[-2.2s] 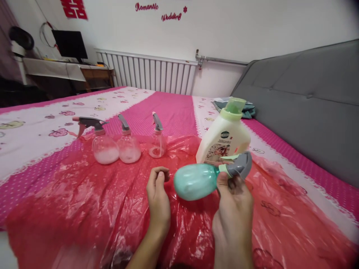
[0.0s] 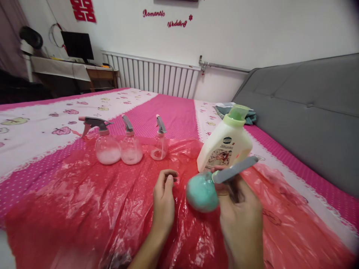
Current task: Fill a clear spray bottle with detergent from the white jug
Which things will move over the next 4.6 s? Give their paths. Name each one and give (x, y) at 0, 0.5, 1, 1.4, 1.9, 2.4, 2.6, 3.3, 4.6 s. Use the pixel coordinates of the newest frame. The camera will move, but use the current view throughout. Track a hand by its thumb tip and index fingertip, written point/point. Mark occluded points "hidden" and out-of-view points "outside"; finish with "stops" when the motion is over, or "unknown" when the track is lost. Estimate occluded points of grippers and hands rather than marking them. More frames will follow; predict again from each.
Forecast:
teal spray bottle with gray trigger: (209, 188) (218, 190) (200, 188) (198, 190) (198, 189) (202, 188) (200, 191) (222, 193) (210, 199)
left hand: (172, 175)/(177, 176) (174, 176)/(179, 178) (190, 186)/(190, 171) (191, 188)/(194, 172) (188, 185)/(191, 169) (181, 180)/(184, 179) (179, 179)/(182, 176) (162, 174)/(169, 176) (185, 181)/(183, 170)
right hand: (214, 179)/(215, 169) (222, 178)/(225, 176) (193, 187)/(186, 181) (190, 189)/(183, 186) (189, 185)/(185, 178) (194, 180)/(191, 176) (192, 179)/(190, 176) (231, 176)/(235, 172) (215, 176)/(219, 172)

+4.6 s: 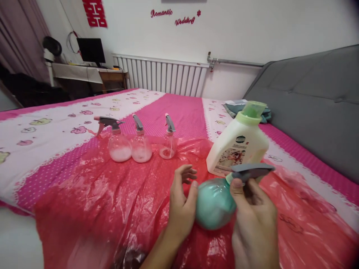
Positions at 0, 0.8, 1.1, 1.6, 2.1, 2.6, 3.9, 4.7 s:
teal spray bottle with gray trigger: (222, 199) (234, 198) (232, 197) (230, 197) (233, 195) (224, 198) (234, 196) (236, 189)
left hand: (195, 180)/(193, 168) (187, 177)/(194, 176) (185, 176)/(190, 176) (186, 176)/(191, 177) (186, 177)/(192, 179) (188, 178)/(194, 181) (173, 168)/(185, 171) (167, 168)/(183, 170)
right hand: (227, 175)/(231, 171) (243, 177)/(248, 175) (245, 177)/(249, 175) (248, 179)/(252, 177) (243, 179)/(246, 176) (232, 178)/(233, 175) (240, 176)/(243, 174) (244, 176)/(248, 171)

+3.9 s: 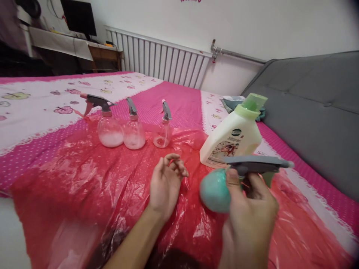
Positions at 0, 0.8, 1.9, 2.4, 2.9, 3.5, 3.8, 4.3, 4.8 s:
left hand: (166, 156)/(178, 160) (160, 155)/(176, 159) (155, 161)/(167, 169) (163, 160)/(170, 167) stops
right hand: (232, 167)/(235, 166) (236, 167)/(240, 163) (232, 165)/(233, 162) (229, 165)/(234, 163) (238, 166)/(242, 163) (245, 168)/(245, 168) (238, 167)/(241, 167) (238, 169)/(239, 166) (235, 168)/(238, 165)

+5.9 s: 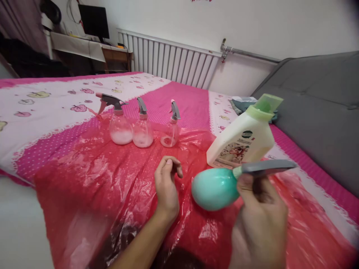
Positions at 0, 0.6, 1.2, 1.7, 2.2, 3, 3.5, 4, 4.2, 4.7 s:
teal spray bottle with gray trigger: (225, 185) (225, 193) (225, 190) (228, 190) (228, 192) (228, 193) (229, 195) (232, 196) (234, 196) (235, 194)
right hand: (244, 171)/(246, 167) (244, 170)/(244, 166) (242, 173)/(242, 168) (244, 173)/(246, 170) (244, 173)/(245, 171) (242, 172)/(244, 170) (241, 175)/(244, 171) (245, 175)/(249, 170) (247, 174)/(249, 170) (252, 174)/(250, 173)

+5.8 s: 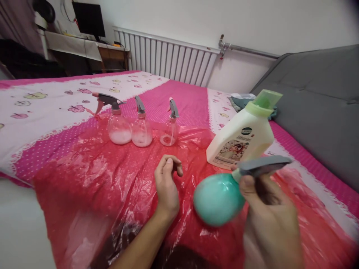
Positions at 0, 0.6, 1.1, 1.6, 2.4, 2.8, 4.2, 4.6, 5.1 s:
teal spray bottle with gray trigger: (228, 194) (246, 191) (242, 207) (246, 192) (232, 188) (229, 188) (254, 196) (248, 195) (241, 194)
left hand: (172, 158)/(179, 165) (173, 158)/(179, 164) (186, 162)/(194, 169) (196, 164)/(207, 170) (207, 174)/(212, 174) (200, 170)/(206, 174) (194, 167)/(200, 170) stops
right hand: (247, 173)/(247, 170) (267, 173)/(264, 169) (261, 172)/(254, 167) (264, 174)/(268, 171) (248, 167)/(242, 159) (247, 173)/(243, 155) (253, 186)/(253, 172) unknown

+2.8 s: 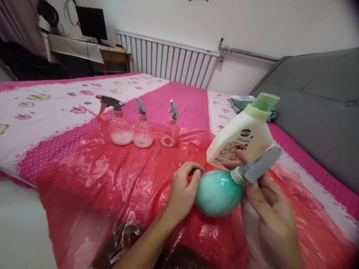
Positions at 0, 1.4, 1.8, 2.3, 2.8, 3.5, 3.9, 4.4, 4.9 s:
teal spray bottle with gray trigger: (227, 188) (252, 196) (246, 195) (239, 193) (232, 192) (230, 175) (231, 180) (240, 185) (230, 176)
left hand: (200, 171)/(205, 175) (193, 168)/(199, 171) (193, 168)/(198, 171) (193, 168)/(198, 171) (191, 166)/(196, 168) (183, 162)/(183, 162) (184, 161)/(185, 162) stops
right hand: (244, 173)/(241, 156) (251, 186)/(251, 173) unknown

